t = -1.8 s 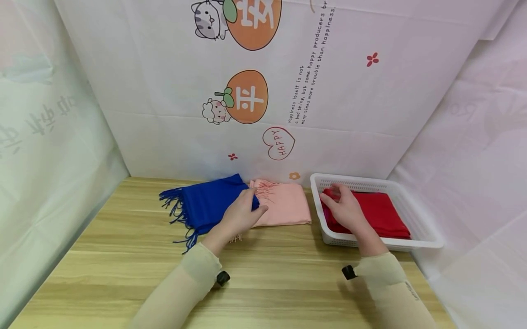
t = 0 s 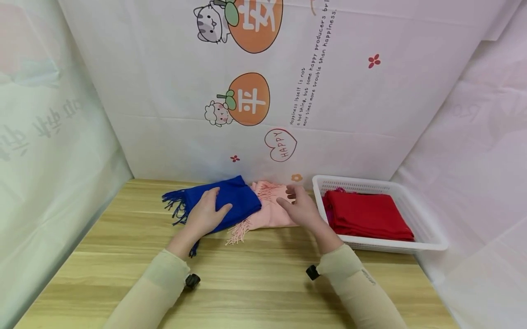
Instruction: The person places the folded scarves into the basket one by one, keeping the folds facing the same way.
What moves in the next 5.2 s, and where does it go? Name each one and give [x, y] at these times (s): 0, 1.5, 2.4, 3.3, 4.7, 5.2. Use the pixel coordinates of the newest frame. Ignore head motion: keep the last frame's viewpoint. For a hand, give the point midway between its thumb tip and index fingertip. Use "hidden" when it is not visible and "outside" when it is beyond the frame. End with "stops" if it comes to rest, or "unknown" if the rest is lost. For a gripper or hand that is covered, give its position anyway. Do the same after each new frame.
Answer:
left hand: [230, 196] [202, 198] [198, 201] [201, 206] [201, 202] [203, 202]
right hand: [288, 192] [260, 192] [257, 193] [250, 191] stops

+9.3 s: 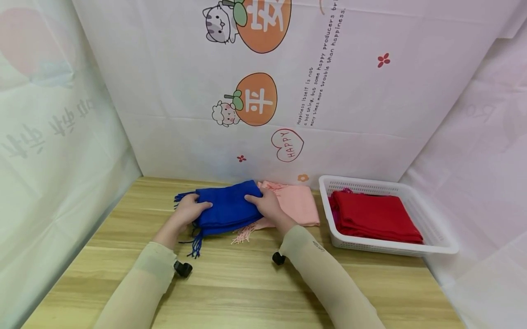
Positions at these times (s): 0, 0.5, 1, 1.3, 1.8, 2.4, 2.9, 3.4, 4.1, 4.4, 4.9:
blue fringed scarf: [229, 207] [230, 206] [232, 204] [235, 204] [238, 203] [245, 203] [251, 202] [258, 201] [266, 201] [273, 201] [281, 201]
right hand: [256, 191] [258, 189] [257, 191] [260, 188] [266, 188] [273, 189] [278, 190] [284, 189] [295, 189] [300, 190] [309, 191]

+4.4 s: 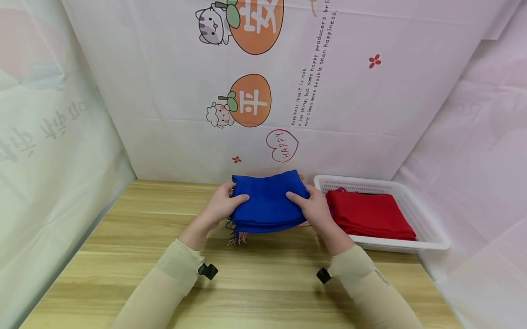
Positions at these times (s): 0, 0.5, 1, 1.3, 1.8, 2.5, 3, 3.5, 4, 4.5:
blue fringed scarf: [268, 201] [277, 201] [284, 202] [290, 202] [297, 202] [306, 204] [314, 204] [323, 206] [332, 208] [339, 209]
left hand: [246, 189] [255, 189] [262, 190] [268, 189] [274, 189] [284, 190] [290, 190] [300, 191] [309, 193] [315, 195]
right hand: [295, 189] [304, 191] [311, 192] [316, 192] [325, 191] [334, 191] [342, 192] [353, 194] [361, 197] [367, 199]

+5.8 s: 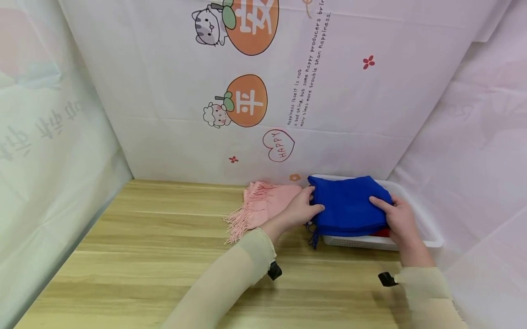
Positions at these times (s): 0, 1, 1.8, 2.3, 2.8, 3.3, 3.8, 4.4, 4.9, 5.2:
blue fringed scarf: [348, 207] [360, 207] [365, 206] [367, 206] [368, 206] [366, 206] [365, 207] [365, 208] [361, 209] [361, 209]
left hand: [324, 195] [336, 196] [342, 196] [344, 197] [346, 197] [346, 197] [348, 199] [349, 202] [345, 205] [344, 206]
right hand: [377, 197] [388, 197] [394, 197] [396, 198] [396, 198] [395, 201] [392, 201] [394, 201] [399, 205] [398, 206]

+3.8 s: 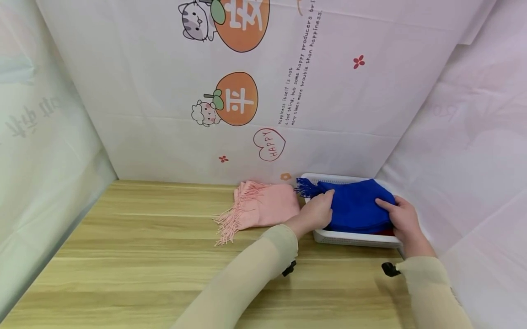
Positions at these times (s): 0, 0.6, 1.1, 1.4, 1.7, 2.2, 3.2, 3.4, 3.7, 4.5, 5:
left hand: [338, 198] [339, 201] [336, 204] [334, 205] [332, 207] [332, 209] [312, 201] [303, 199] [290, 198] [265, 193] [255, 190]
right hand: [381, 199] [383, 200] [387, 204] [386, 204] [385, 205] [384, 207] [368, 199] [360, 197] [347, 194] [320, 190] [310, 189]

